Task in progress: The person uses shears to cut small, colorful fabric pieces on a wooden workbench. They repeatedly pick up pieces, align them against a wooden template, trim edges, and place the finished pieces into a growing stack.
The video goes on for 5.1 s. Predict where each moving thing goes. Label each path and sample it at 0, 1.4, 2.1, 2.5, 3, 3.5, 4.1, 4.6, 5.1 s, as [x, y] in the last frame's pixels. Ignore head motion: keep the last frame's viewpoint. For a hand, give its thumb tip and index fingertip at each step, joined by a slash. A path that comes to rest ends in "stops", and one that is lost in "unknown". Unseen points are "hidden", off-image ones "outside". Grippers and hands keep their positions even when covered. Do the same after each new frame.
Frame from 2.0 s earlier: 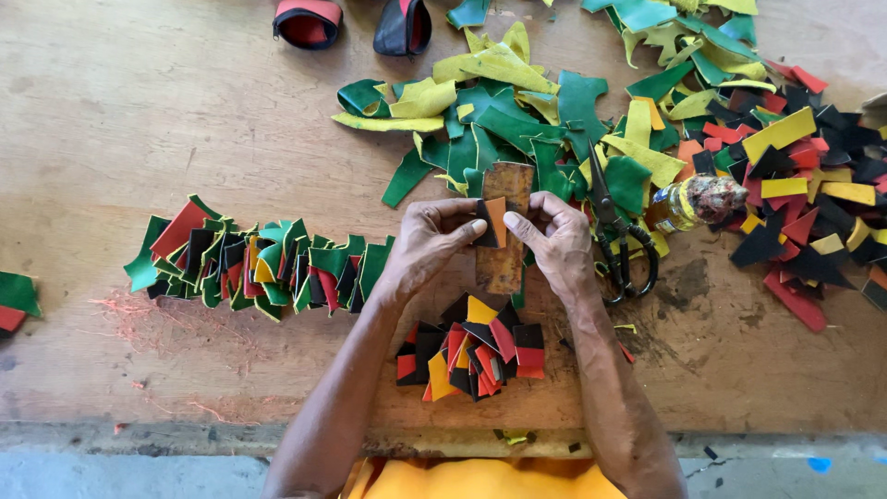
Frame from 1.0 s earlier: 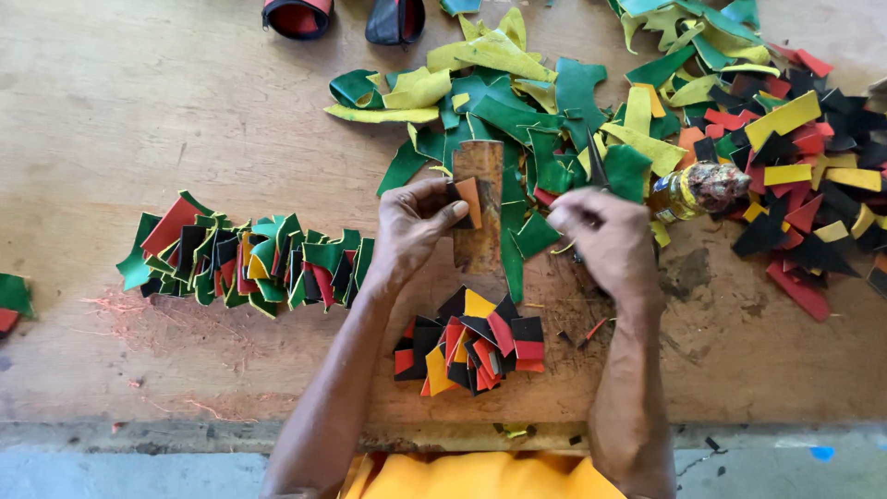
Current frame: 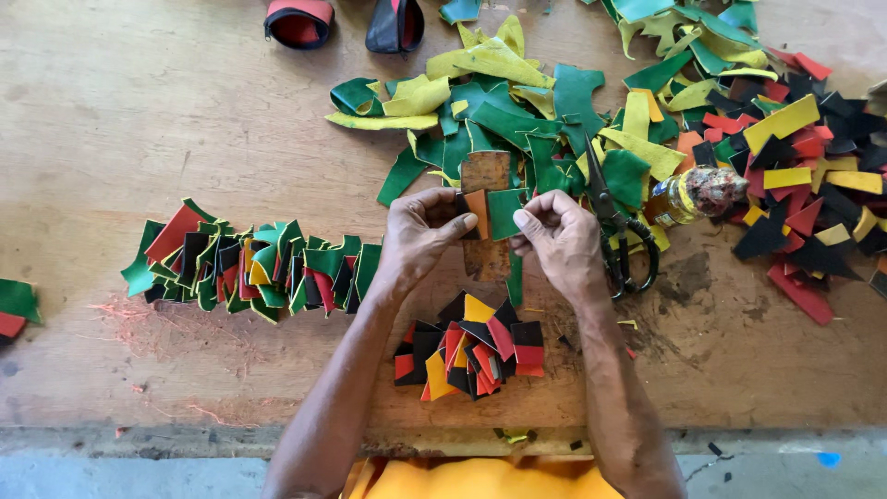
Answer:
orange and black fabric piece: [474, 215] [467, 225] [460, 223] [460, 220] [465, 221] [459, 219] [466, 220] [468, 211] [409, 254]
green fabric piece: [506, 213] [499, 220] [493, 219] [494, 215] [498, 219] [494, 214] [497, 220] [513, 222] [491, 228]
left hand: [473, 218]/[472, 198] [477, 223]/[471, 210] [474, 221]/[471, 205] [475, 219]/[472, 205] [478, 221]/[476, 211] [474, 217]/[472, 202] [478, 222]/[477, 206] [478, 224]/[452, 198] [402, 252]/[394, 255]
right hand: [517, 213]/[521, 215] [507, 223]/[511, 214] [537, 199]/[522, 194] [550, 203]/[546, 195] [507, 226]/[512, 211] [572, 190]/[547, 185] [523, 212]/[527, 197] [519, 212]/[522, 198] [495, 241]/[489, 223]

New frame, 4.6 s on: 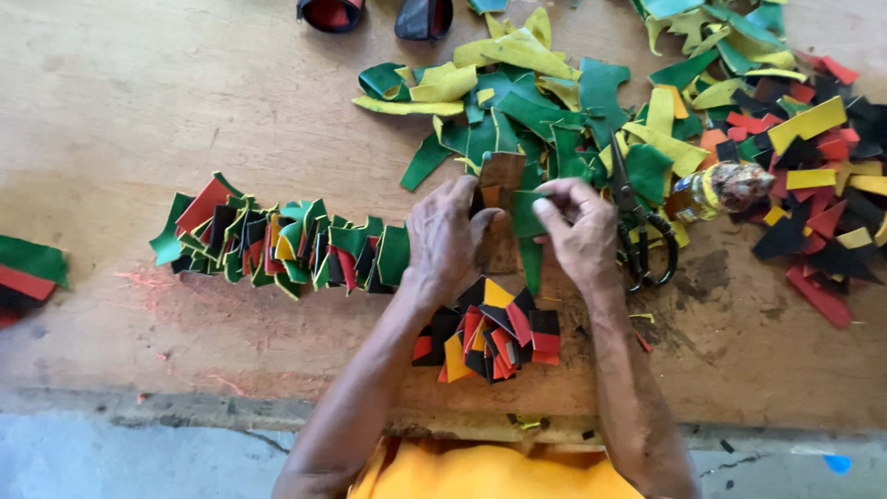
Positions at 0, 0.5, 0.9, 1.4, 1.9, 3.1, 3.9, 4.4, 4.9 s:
brown wooden template: [499, 212] [504, 205] [504, 205] [504, 205] [504, 205] [504, 205] [519, 205] [505, 190] [505, 199]
orange and black fabric piece: [486, 200] [428, 239] [405, 256] hidden hidden hidden hidden hidden hidden
green fabric piece: [531, 213] [511, 215] [419, 256] [407, 247] [388, 240] [362, 255] stops
red and black fabric piece: [545, 334] [545, 334] [545, 334] [545, 334] [545, 334] [545, 334] [574, 331] [536, 213] [516, 209]
left hand: [496, 213]/[472, 186] [421, 237]/[412, 239] [395, 254]/[391, 255] [399, 264]/[391, 240] [390, 264]/[345, 214] [514, 270]/[490, 199] [505, 222]/[501, 197] [495, 202]/[499, 183] [501, 202]/[502, 187]
right hand: [537, 203]/[540, 189] [514, 229]/[509, 211] [428, 265]/[397, 244] [413, 273]/[377, 220] [397, 264]/[342, 206] [559, 265]/[546, 229] [574, 334]/[585, 310] [556, 218]/[555, 213] [539, 213]/[543, 195]

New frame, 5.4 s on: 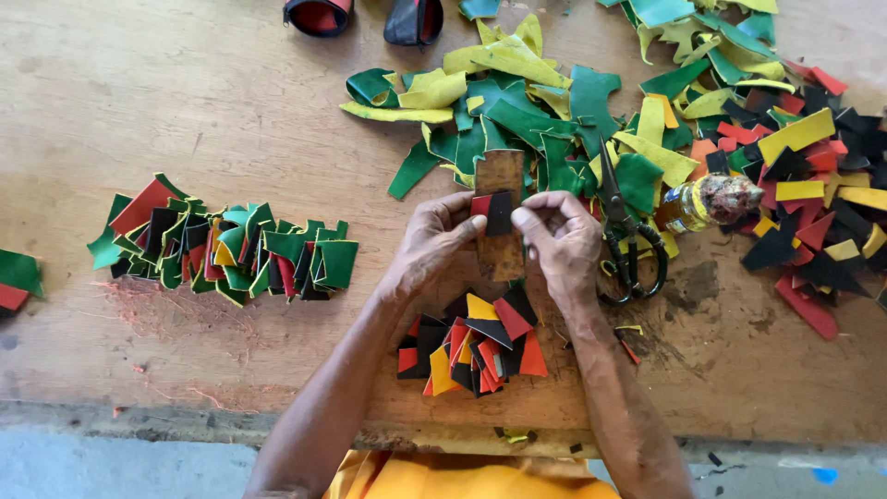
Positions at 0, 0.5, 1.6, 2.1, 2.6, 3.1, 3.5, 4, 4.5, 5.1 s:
red and black fabric piece: [491, 213] [497, 219] [494, 219] [494, 218] [487, 213] [485, 238] [494, 221] [494, 227] stops
left hand: [490, 217]/[499, 202] [482, 212]/[498, 202] [466, 194]/[489, 196] [459, 186]/[488, 192] [474, 203]/[479, 185] [476, 236]/[467, 202] [452, 183]/[474, 192] [486, 229]/[479, 197] [464, 191]/[482, 198] [486, 227]/[481, 197]
right hand: [521, 213]/[528, 203] [514, 224]/[518, 206] [512, 223]/[520, 210] [512, 222]/[520, 210] [524, 207]/[524, 196] [512, 217]/[508, 204] [509, 220]/[515, 206] [526, 207]/[519, 198] [512, 225]/[520, 204] [539, 201]/[533, 225]

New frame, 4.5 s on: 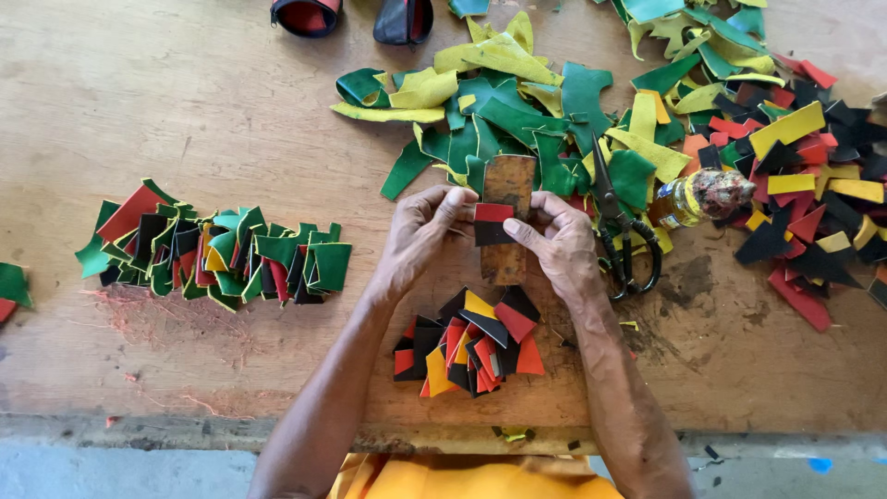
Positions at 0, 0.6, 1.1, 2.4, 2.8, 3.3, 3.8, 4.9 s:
left hand: [458, 192]/[476, 199] [481, 228]/[475, 198] [471, 203]/[477, 195] [475, 220]/[473, 205] [476, 214]/[468, 214] [486, 225]/[479, 203] [463, 195]/[477, 204] [478, 223]/[477, 208]
right hand: [507, 225]/[514, 204] [533, 201]/[528, 225] [505, 224]/[506, 201] [520, 211]/[509, 201] [525, 208]/[514, 201] [517, 209]/[507, 210] [506, 222]/[505, 208] [519, 225]/[508, 220]

